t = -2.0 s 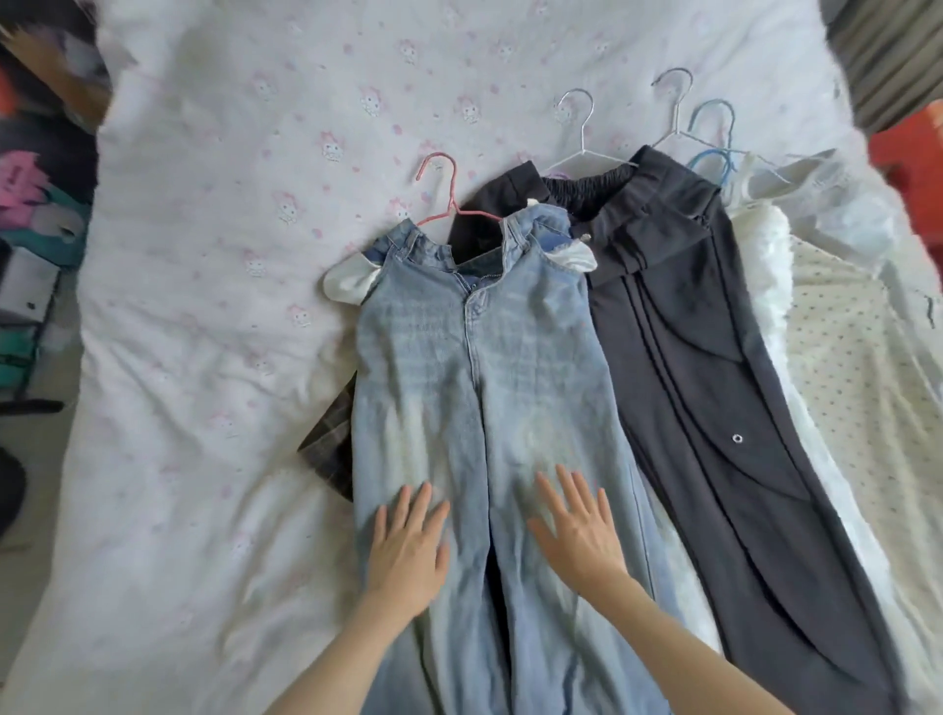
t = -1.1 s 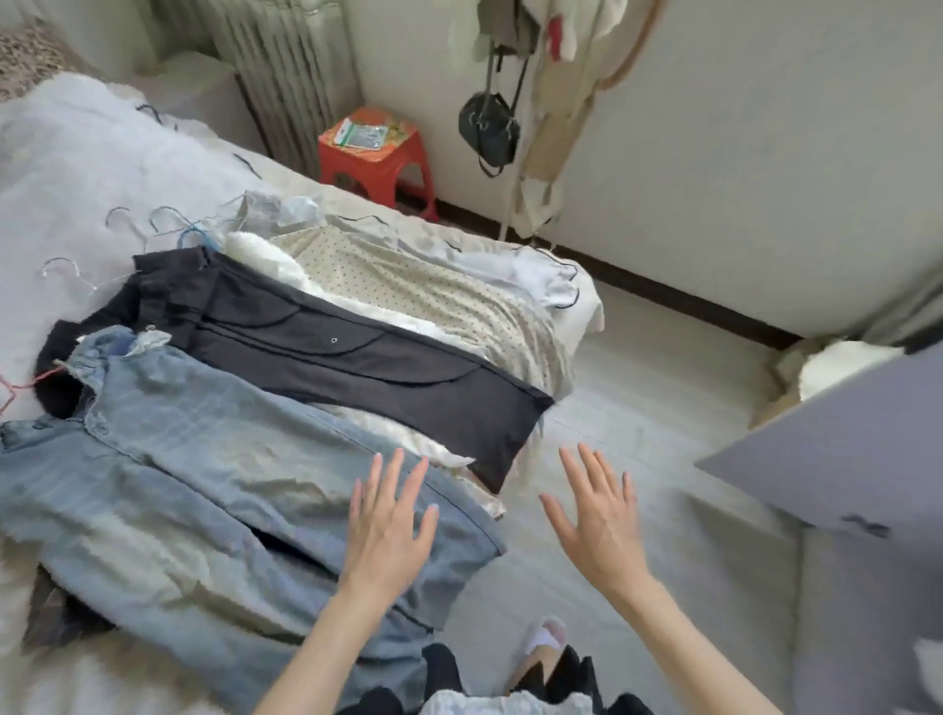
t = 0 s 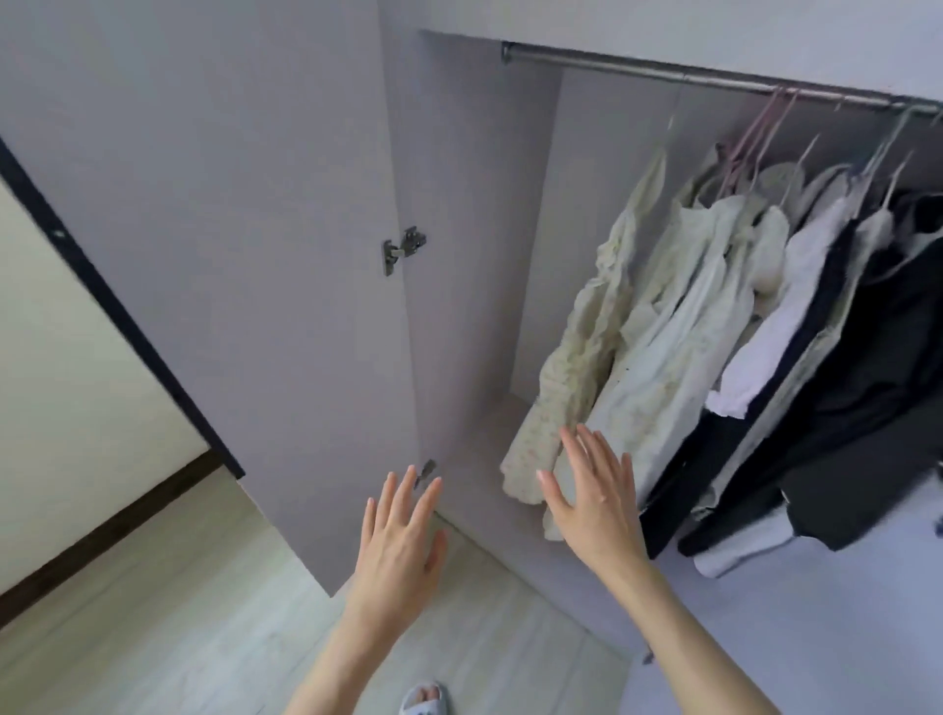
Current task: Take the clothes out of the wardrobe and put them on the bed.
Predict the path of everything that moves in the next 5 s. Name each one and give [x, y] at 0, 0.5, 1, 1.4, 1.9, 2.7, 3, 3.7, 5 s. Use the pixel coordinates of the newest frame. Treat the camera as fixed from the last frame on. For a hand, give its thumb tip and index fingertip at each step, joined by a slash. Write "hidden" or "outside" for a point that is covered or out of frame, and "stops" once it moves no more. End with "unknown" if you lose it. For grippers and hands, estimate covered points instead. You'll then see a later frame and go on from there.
white floral strap dress on a white hanger: [567, 383] [567, 383] [590, 331] [591, 331] [582, 320] [516, 364] [478, 384] [348, 466] outside
left hand: [437, 542]/[437, 486] [526, 347]/[524, 329] [630, 244]/[623, 221] [621, 251]/[622, 237] [619, 255]/[609, 254] [450, 242]/[442, 263] [384, 266]/[385, 284] [77, 536]/[88, 548] unknown
right hand: [539, 467]/[557, 432] [597, 326]/[620, 294] [658, 195]/[645, 194] [642, 178]/[635, 172] [627, 187]/[611, 178] [554, 220]/[596, 234] [510, 237]/[518, 259] [267, 323]/[316, 348] unknown

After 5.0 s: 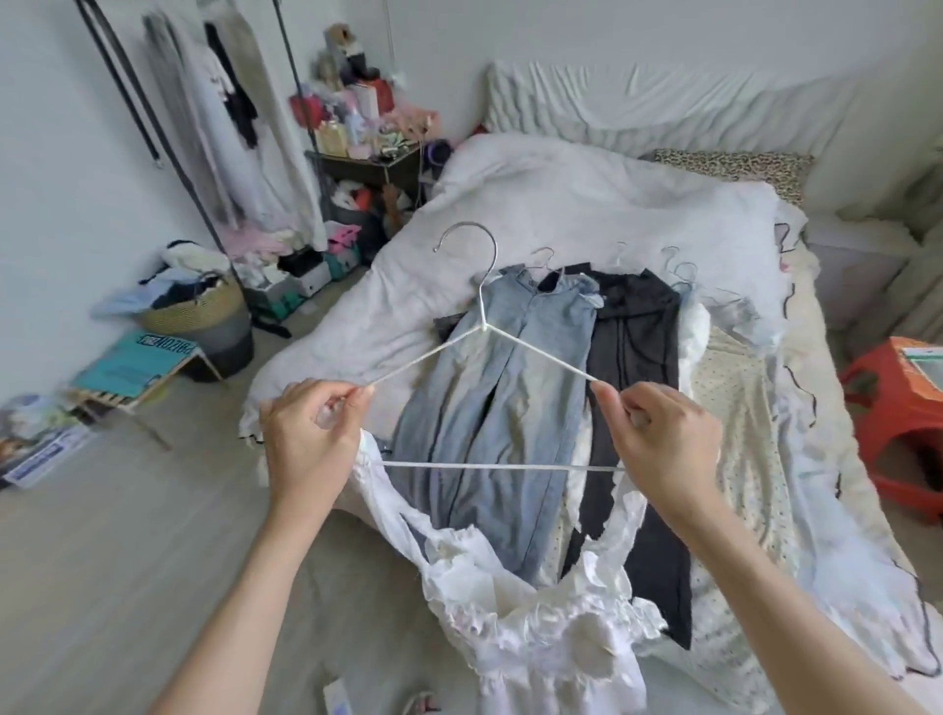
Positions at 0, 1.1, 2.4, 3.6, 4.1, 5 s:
white floral strap dress on a white hanger: [542, 649] [330, 264] [446, 343] [411, 329] [411, 329] hidden
left hand: [367, 384]/[366, 397] [281, 34]/[283, 45] [447, 256]/[445, 259] [402, 285]/[415, 280] [445, 324]/[478, 329] outside
right hand: [601, 378]/[631, 430] [421, 56]/[439, 96] [506, 273]/[509, 281] [438, 287]/[461, 302] [460, 384]/[492, 403] outside

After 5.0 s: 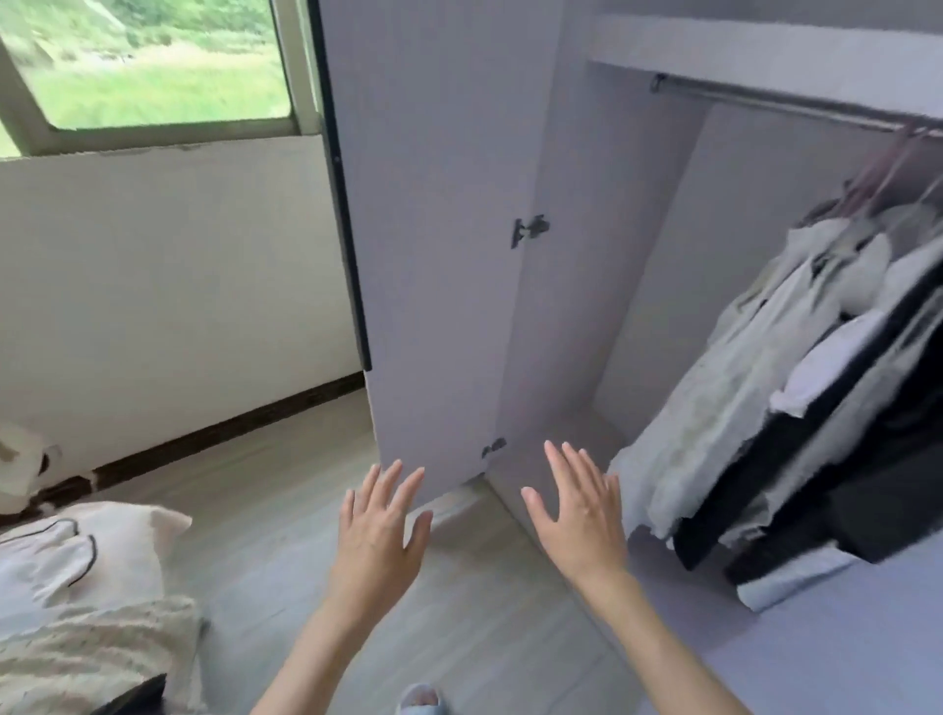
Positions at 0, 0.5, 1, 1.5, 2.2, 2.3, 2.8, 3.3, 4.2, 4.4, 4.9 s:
white polka-dot pants on a pink hanger: [751, 310] [751, 310] [751, 310] [740, 328] [729, 306] [722, 306] [660, 331] [650, 363] [425, 401] [312, 460] outside
left hand: [428, 510]/[422, 484] [601, 313]/[602, 306] [716, 275]/[728, 260] [806, 269]/[802, 249] [786, 205]/[786, 211] [775, 207]/[779, 210] [685, 261]/[691, 263] [579, 247]/[582, 254] [317, 337]/[310, 373] [126, 407]/[118, 457] unknown
right hand: [533, 488]/[549, 436] [698, 320]/[732, 296] [800, 263]/[824, 242] [827, 250]/[837, 241] [828, 255]/[842, 233] [823, 251]/[832, 238] [713, 205]/[705, 210] [631, 241]/[632, 250] [373, 279]/[380, 295] [258, 293]/[251, 313] outside

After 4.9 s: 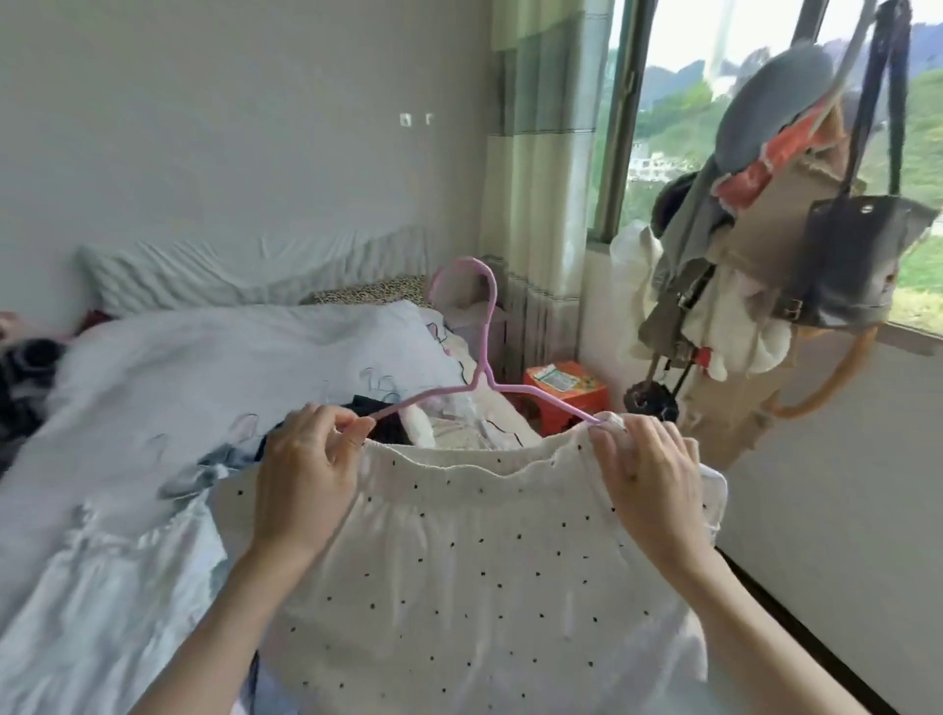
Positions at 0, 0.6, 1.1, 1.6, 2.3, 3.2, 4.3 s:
white polka-dot pants on a pink hanger: [479, 619] [333, 428] [298, 412] [342, 470] [354, 538] [354, 538] hidden
left hand: [370, 418]/[359, 431] [177, 245]/[166, 264] [206, 330]/[202, 338] [282, 397]/[278, 406] [312, 509]/[307, 514] [379, 523]/[388, 518] outside
right hand: [600, 426]/[606, 435] [395, 252]/[409, 266] [337, 310]/[349, 315] [367, 385]/[378, 388] [369, 479]/[378, 481] [441, 520]/[466, 526] unknown

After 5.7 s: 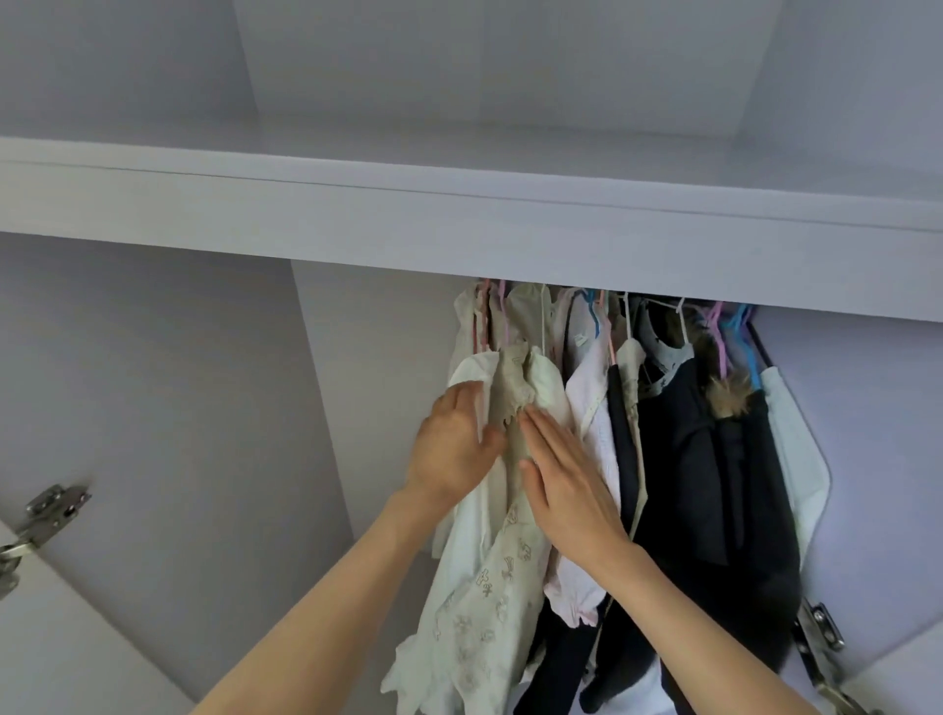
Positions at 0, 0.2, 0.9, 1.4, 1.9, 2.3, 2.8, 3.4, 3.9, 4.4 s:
white tie-neck blouse on a coral hanger: [464, 538] [459, 528] [426, 523] [363, 642] [347, 661] outside outside hidden hidden hidden
left hand: [492, 418]/[475, 377] [464, 395]/[454, 377] [425, 396]/[435, 388] [377, 528]/[382, 505] [153, 550]/[141, 523] outside/[14, 639] outside unknown
right hand: [524, 453]/[521, 413] [526, 455]/[523, 415] [506, 408]/[499, 389] [372, 414]/[362, 429] [310, 478]/[302, 491] [223, 491]/[222, 503] [36, 677]/[68, 672] unknown

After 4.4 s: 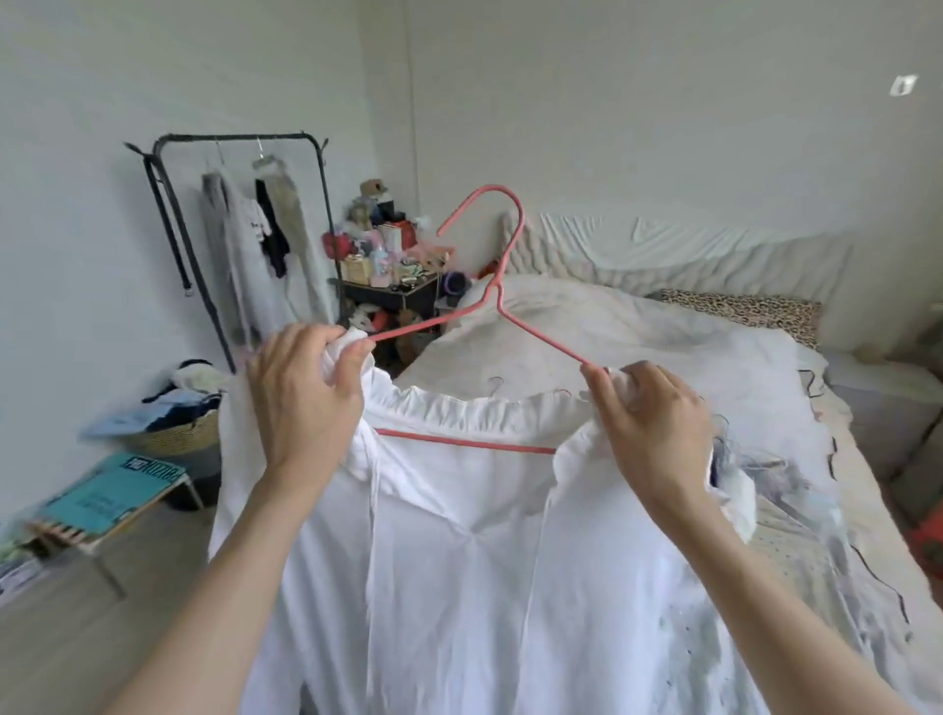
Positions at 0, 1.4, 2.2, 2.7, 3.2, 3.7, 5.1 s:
white tie-neck blouse on a coral hanger: [464, 604] [424, 444] [433, 474] [424, 506] [424, 506] [424, 506] hidden
left hand: [360, 337]/[342, 348] [422, 328]/[415, 332] [449, 408]/[450, 402] [405, 506]/[414, 506] [381, 516]/[400, 507] [423, 587]/[458, 591] unknown
right hand: [594, 366]/[619, 395] [494, 348]/[504, 363] [495, 414]/[510, 418] [449, 497]/[464, 492] [424, 528]/[441, 551] [441, 685]/outside unknown

